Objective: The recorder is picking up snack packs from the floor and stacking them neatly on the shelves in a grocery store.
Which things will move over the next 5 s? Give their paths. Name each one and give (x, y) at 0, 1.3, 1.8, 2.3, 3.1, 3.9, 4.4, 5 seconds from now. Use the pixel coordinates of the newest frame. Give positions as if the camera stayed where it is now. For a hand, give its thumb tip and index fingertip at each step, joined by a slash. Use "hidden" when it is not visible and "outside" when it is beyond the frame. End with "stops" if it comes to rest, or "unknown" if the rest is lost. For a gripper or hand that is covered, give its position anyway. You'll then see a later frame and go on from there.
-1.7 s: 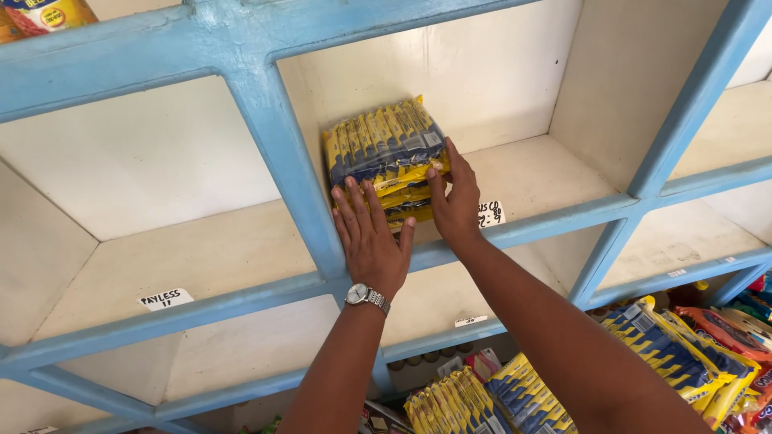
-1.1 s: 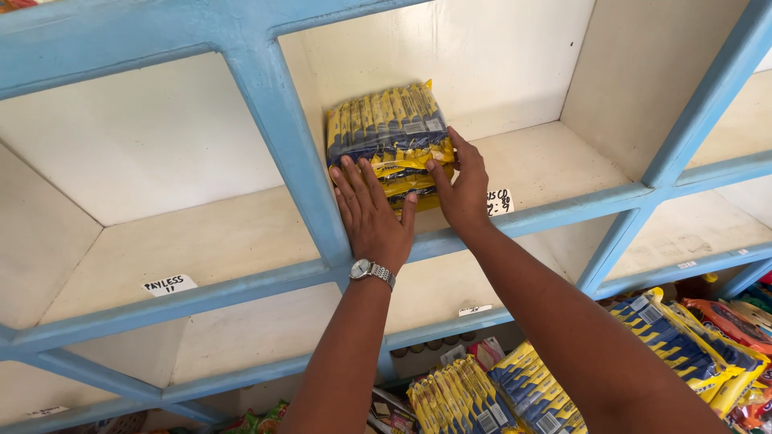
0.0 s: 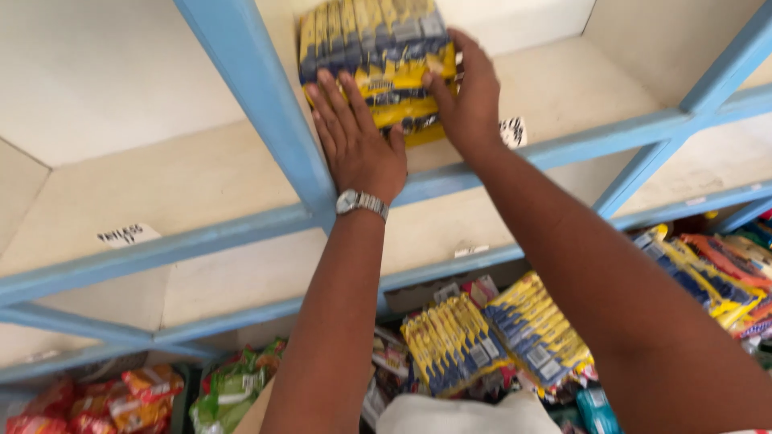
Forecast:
yellow and blue biscuit multipack: (375, 46) (377, 41) (375, 37) (360, 36) (381, 100) stops
yellow and blue biscuit multipack: (454, 345) (454, 345) (454, 345) (454, 345) (454, 345) (454, 345) (457, 334) (455, 327)
left hand: (398, 125)/(339, 76) (393, 118)/(342, 66) (391, 119)/(347, 65) (380, 121)/(353, 77) (418, 298)/(407, 275) (415, 353)/(392, 333) (417, 347)/(402, 341) (428, 343)/(426, 348)
right hand: (429, 75)/(453, 29) (430, 68)/(452, 23) (435, 68)/(466, 5) (501, 126)/(540, 74) (556, 250)/(587, 227) (509, 363)/(515, 342) (498, 361)/(506, 331) (489, 352)/(498, 325)

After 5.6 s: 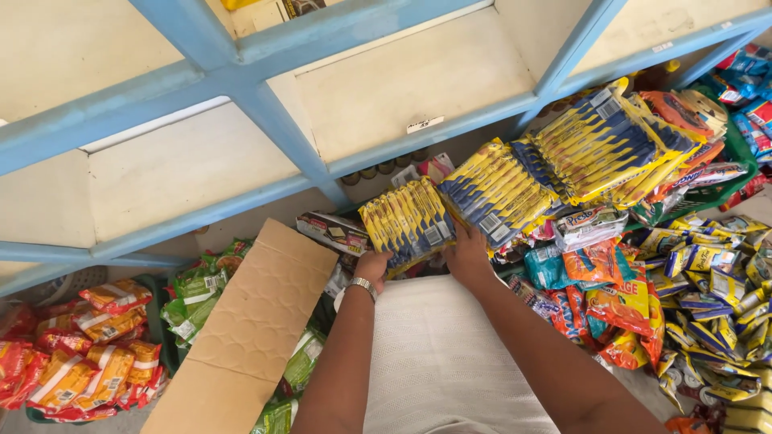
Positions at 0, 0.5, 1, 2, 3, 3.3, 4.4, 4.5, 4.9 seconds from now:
yellow and blue biscuit multipack: (408, 224) (407, 226) (406, 228) (401, 237) (403, 246) (406, 243) (434, 187) (435, 178) (424, 54)
left hand: (391, 249)/(389, 250) (392, 256)/(384, 250) (389, 256)/(377, 244) (381, 271)/(363, 248) (379, 282)/(362, 258) (379, 282)/(361, 256) (371, 276)/(344, 229) (367, 271)/(338, 222) (338, 192)/(290, 116)
right hand: (445, 248)/(458, 219) (446, 247)/(456, 231) (444, 241)/(453, 224) (444, 245)/(451, 235) (451, 260)/(461, 247) (457, 259)/(461, 243) (533, 231)/(539, 190) (537, 224)/(546, 183) (555, 131)/(565, 81)

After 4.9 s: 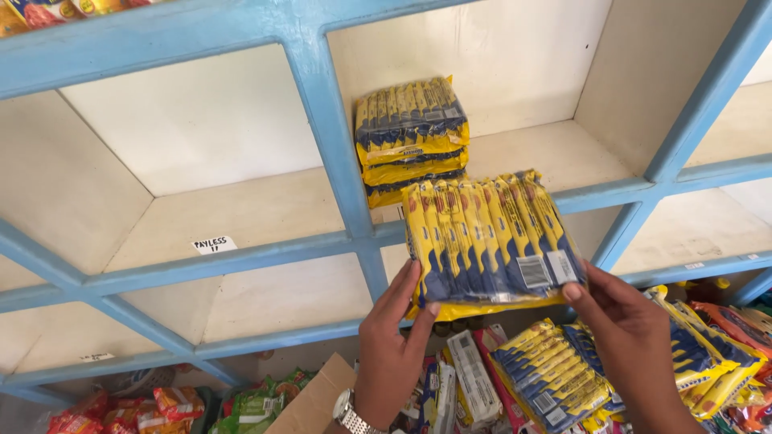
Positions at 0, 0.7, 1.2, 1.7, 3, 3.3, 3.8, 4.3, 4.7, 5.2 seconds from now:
yellow and blue biscuit multipack: (489, 244) (449, 115) (427, 102) (419, 94) (407, 91) (406, 89) (405, 96) (408, 118) (411, 137) (411, 137)
left hand: (433, 306)/(415, 262) (404, 157)/(386, 123) (388, 128)/(370, 102) (406, 138)/(384, 88) (441, 157)/(399, 108) (440, 158)/(398, 108) (436, 152)/(394, 106) (434, 149)/(399, 115) (453, 248)/(460, 224) (461, 385)/(460, 365)
right hand: (570, 294)/(576, 265) (513, 136)/(515, 119) (485, 106)/(488, 101) (473, 89)/(481, 94) (450, 99)/(463, 80) (448, 98)/(462, 80) (445, 96)/(459, 79) (505, 128)/(512, 138) (542, 333)/(546, 316) outside/(573, 425)

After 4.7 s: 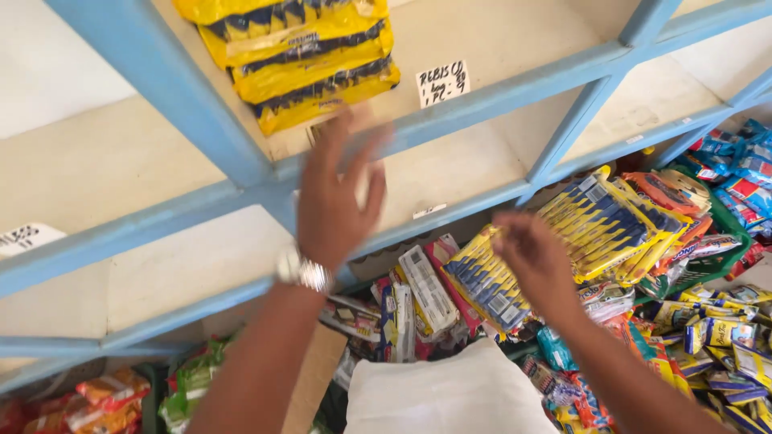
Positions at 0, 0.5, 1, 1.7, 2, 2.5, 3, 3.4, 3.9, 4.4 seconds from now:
yellow and blue biscuit multipack: (492, 280) (492, 280) (492, 280) (523, 261) (512, 271) (509, 274) (495, 288) (468, 308) (435, 331) (436, 323)
left hand: (375, 165)/(378, 129) (413, 304)/(409, 284) (439, 271)/(421, 255) (466, 261)/(455, 247) (467, 295)/(453, 270) (468, 313)/(437, 280) (456, 321)/(436, 292) (433, 349)/(407, 310) (413, 386)/(375, 332) (406, 386)/(355, 320)
right hand: (495, 244)/(498, 223) (509, 326)/(521, 309) (513, 304)/(542, 301) (522, 309)/(545, 299) (536, 308)/(545, 292) (535, 316)/(543, 298) (536, 308)/(532, 295) (517, 324)/(514, 306) (495, 338)/(494, 313) (513, 324)/(510, 291)

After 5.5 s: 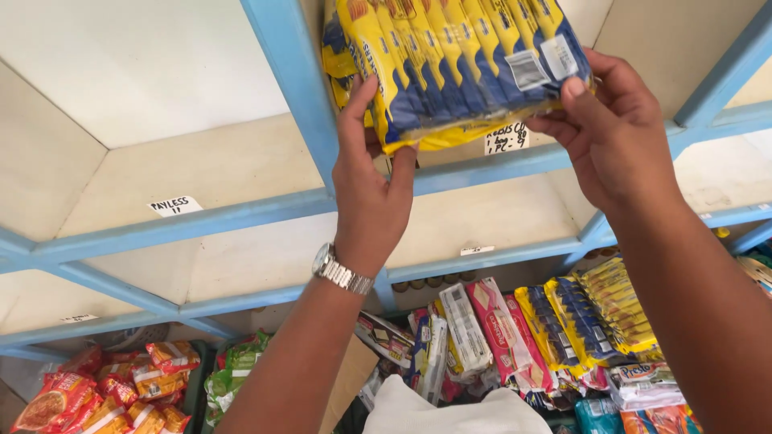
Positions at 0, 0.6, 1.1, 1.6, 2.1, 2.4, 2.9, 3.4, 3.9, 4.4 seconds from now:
yellow and blue biscuit multipack: (464, 66) outside outside outside outside outside outside outside outside outside
left hand: (408, 146)/(372, 85) (377, 55)/outside (383, 54)/outside (431, 100)/(374, 13) (471, 100)/(441, 18) (458, 93)/(431, 14) (471, 87)/(459, 5) (473, 78)/outside (469, 77)/outside (455, 85)/(437, 0)
right hand: (574, 82)/(568, 53) outside outside outside (483, 13)/outside (478, 28)/outside (534, 109)/(557, 62) (558, 125)/(574, 94) (562, 124)/(576, 94) (605, 203)/(636, 169)

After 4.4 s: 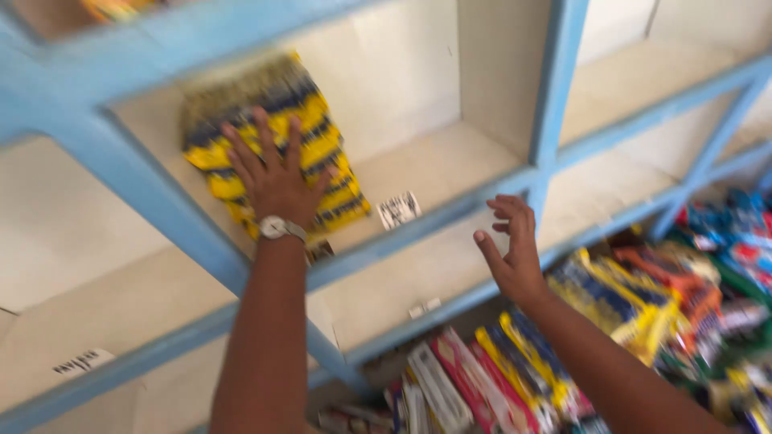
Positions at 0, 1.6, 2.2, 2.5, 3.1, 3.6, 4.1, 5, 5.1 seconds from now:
yellow and blue biscuit multipack: (251, 115) (261, 105) (347, 149) stops
yellow and blue biscuit multipack: (594, 295) (594, 295) (594, 295) (594, 295) (619, 295) (634, 296) (641, 303) (627, 336) (624, 343)
left hand: (336, 171)/(297, 115) (328, 192)/(280, 130) (473, 380)/(478, 348) (515, 410)/(521, 384) (520, 417)/(522, 395) (519, 411)/(518, 390) (526, 383)/(519, 359) (538, 393)/(518, 363) (535, 401)/(516, 368)
right hand: (479, 237)/(491, 205) (539, 389)/(549, 371) (546, 412)/(554, 392) (563, 396)/(579, 380) (582, 345)/(598, 346) (593, 351)/(619, 356) (615, 367)/(636, 366) (618, 426)/(622, 417) (612, 430)/(614, 421)

